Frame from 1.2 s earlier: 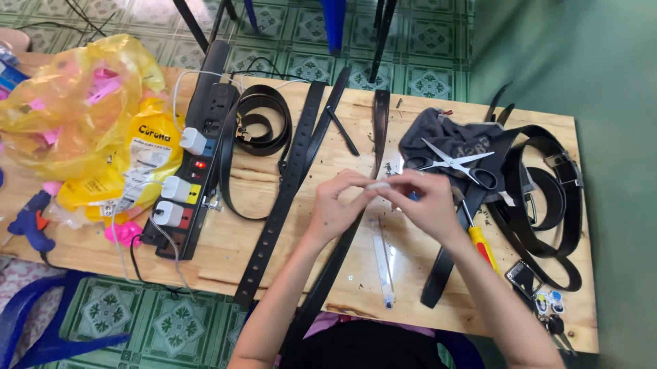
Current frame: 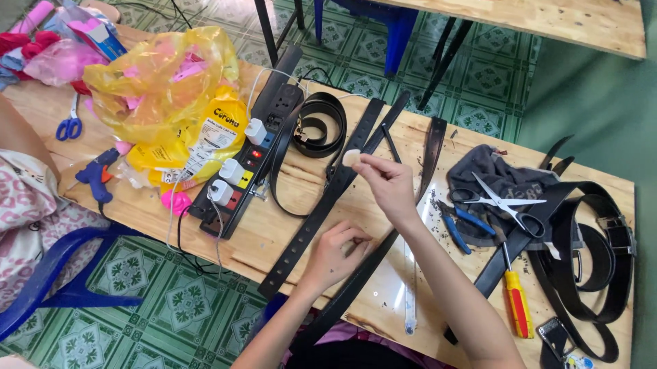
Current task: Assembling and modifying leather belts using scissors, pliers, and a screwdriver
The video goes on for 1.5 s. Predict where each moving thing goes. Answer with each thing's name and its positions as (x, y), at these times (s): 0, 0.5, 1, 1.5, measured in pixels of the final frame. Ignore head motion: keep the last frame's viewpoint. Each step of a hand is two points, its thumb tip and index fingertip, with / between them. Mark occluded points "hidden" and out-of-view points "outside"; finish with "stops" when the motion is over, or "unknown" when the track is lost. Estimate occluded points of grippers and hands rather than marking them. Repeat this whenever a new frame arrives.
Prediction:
small white wax or chalk piece: (351, 158) (363, 206) outside outside
left hand: (369, 244)/(372, 239) (325, 280)/(324, 295) outside outside/(328, 368)
right hand: (355, 166)/(357, 156) (362, 211)/(366, 214) outside outside

